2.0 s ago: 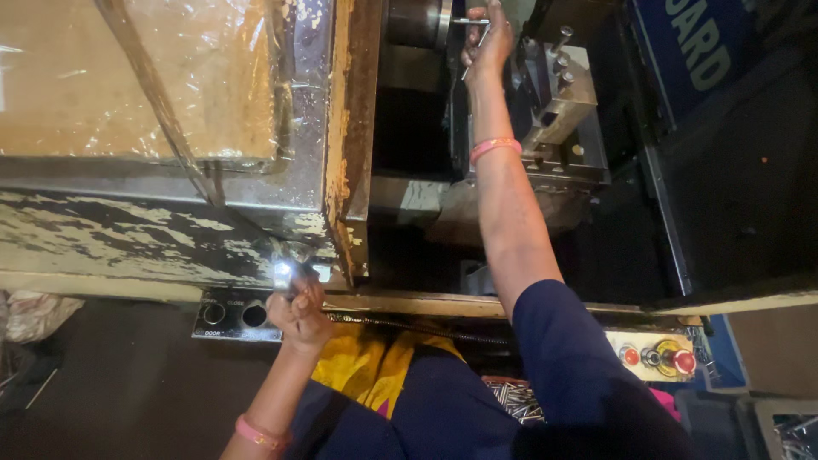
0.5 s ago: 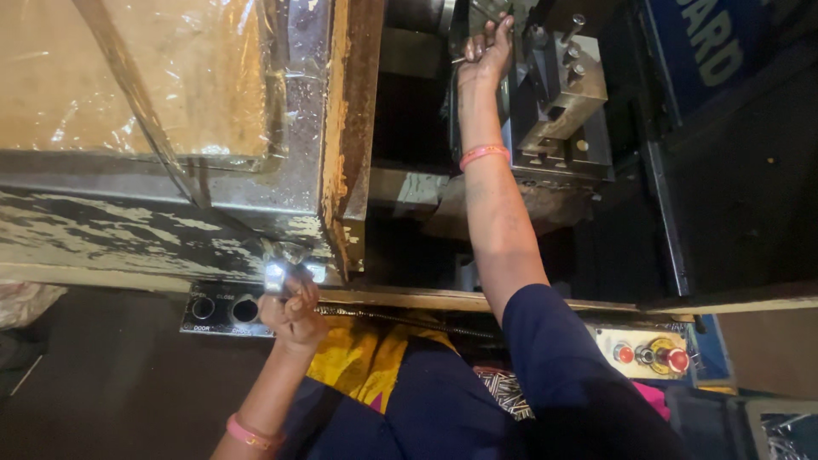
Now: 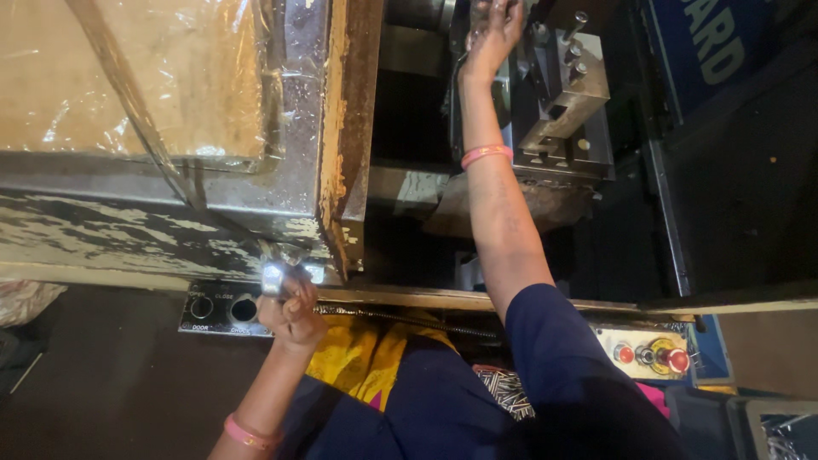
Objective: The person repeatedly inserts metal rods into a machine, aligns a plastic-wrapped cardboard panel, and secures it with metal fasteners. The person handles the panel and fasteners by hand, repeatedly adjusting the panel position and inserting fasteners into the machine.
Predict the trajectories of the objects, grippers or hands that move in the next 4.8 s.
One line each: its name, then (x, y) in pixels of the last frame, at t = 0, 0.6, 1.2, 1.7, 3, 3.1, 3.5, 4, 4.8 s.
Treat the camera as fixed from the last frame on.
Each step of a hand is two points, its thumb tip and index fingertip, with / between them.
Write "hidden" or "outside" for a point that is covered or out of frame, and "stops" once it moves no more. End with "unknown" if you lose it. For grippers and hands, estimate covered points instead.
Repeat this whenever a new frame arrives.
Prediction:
sliding machine door with peeling paint and plastic-wrapped cardboard panel: (138, 189) (136, 189) (78, 219) (129, 207) (129, 207) (129, 207) (129, 207) (129, 207) (218, 238)
left hand: (289, 297)/(303, 291) (298, 298)/(308, 287) (322, 286)/(322, 268) (189, 301)/(167, 314) (216, 329)/(206, 340) (212, 320)/(207, 332) (209, 334)/(203, 318) (210, 309)/(195, 299) (273, 324)/(230, 284)
right hand: outside outside/(475, 3) unknown

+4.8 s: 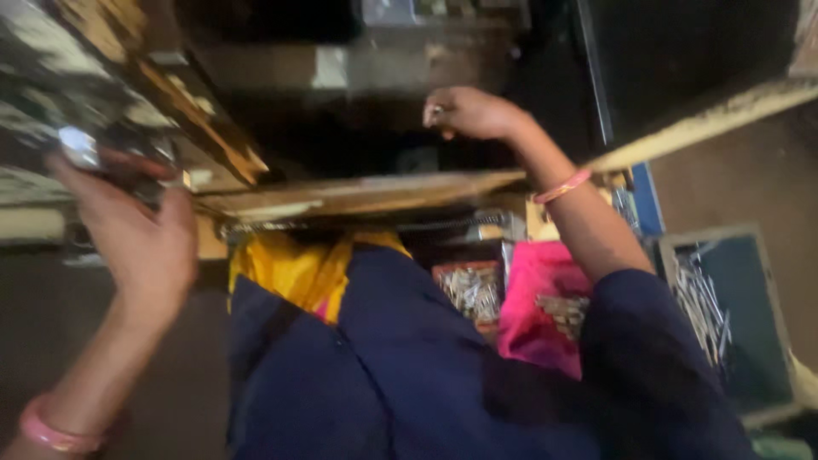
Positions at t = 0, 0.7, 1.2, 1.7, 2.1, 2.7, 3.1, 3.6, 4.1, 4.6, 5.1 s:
sliding machine door with peeling paint and plastic-wrapped cardboard panel: (58, 89) (305, 112) (405, 126) (411, 128) (430, 79) stops
left hand: (164, 201)/(91, 149) (470, 147)/(469, 120) (618, 129)/(619, 106) (636, 137)/(637, 112) (576, 139)/(593, 107) (208, 57)/(200, 33) (198, 59)/(195, 37) (195, 57)/(198, 34) (185, 59)/(195, 37) (177, 64)/(191, 41) (162, 62)/(181, 42)
right hand: (434, 119)/(430, 121) (744, 218)/(736, 207) (622, 245)/(606, 204) (599, 260)/(592, 224) (614, 224)/(612, 187) (692, 33)/outside (708, 43)/outside (716, 47)/outside (719, 51)/outside (721, 47)/outside (728, 39)/outside

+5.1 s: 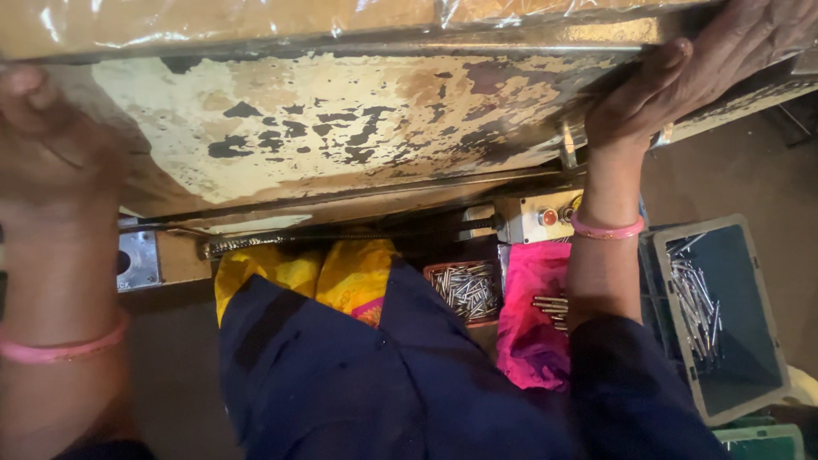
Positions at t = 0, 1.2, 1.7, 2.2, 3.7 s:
left hand: (34, 87)/(66, 56) (37, 92)/(71, 39) (37, 90)/(62, 37) (41, 89)/(64, 31) (36, 76)/(59, 25)

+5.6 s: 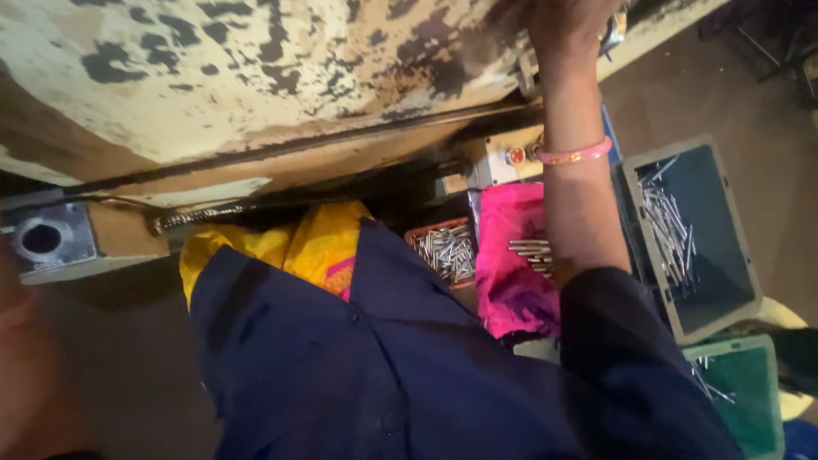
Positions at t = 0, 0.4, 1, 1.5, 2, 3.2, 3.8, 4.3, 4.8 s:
sliding machine door with peeling paint and plastic-wrapped cardboard panel: (294, 64) (294, 64) (294, 64) (294, 92) (210, 57) outside outside outside outside
short steel rod: hidden hidden hidden (561, 158) (586, 122) outside outside outside hidden

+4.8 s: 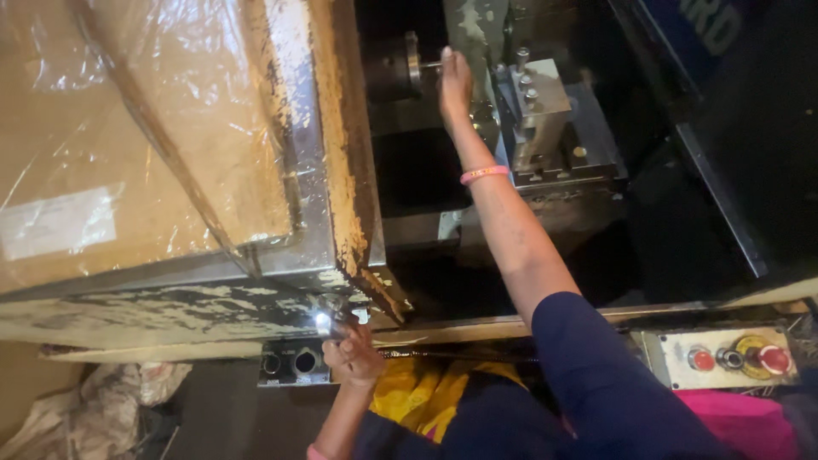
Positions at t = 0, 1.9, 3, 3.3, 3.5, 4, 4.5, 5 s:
sliding machine door with peeling paint and plastic-wrapped cardboard panel: (147, 249) (207, 292) (168, 253) (284, 255) (343, 262) (418, 272) (477, 273) (504, 275)
short steel rod: (432, 64) hidden (464, 141) (527, 254) (625, 304) hidden hidden hidden
left hand: (343, 342)/(352, 332) (263, 361)/(273, 377) (347, 345)/(343, 317) (364, 347)/(323, 318) (387, 350)/(367, 316) (539, 331)/(526, 291) (680, 291)/(677, 271) (735, 293)/(733, 271)
right hand: (446, 39)/(439, 57) (454, 58)/(449, 79) (457, 146)/(461, 144) (533, 259)/(525, 257) (640, 314)/(628, 301) outside (721, 398)/(715, 335) (751, 404)/(738, 353)

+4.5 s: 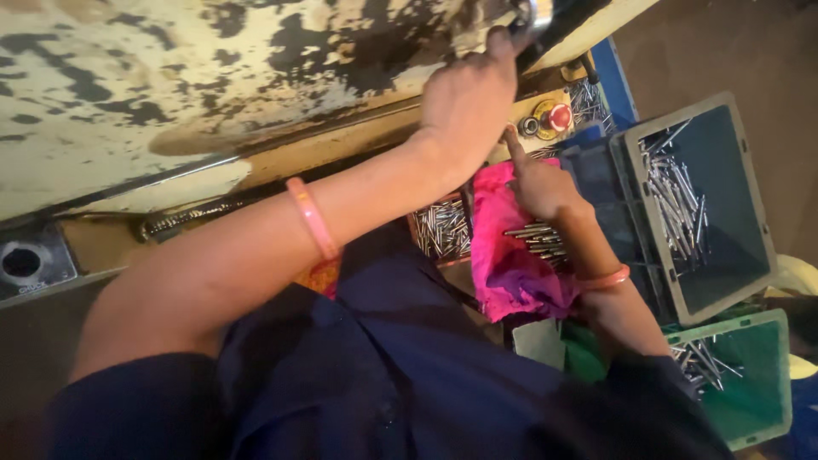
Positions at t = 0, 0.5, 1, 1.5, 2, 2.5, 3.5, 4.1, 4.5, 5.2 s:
sliding machine door with peeling paint and plastic-wrapped cardboard panel: (243, 70) (295, 76) outside stops
left hand: (490, 73)/(489, 44) (540, 73)/(542, 45) outside outside outside outside outside outside outside outside
right hand: (513, 186)/(516, 126) (534, 186)/(531, 141) outside outside outside outside outside outside outside outside

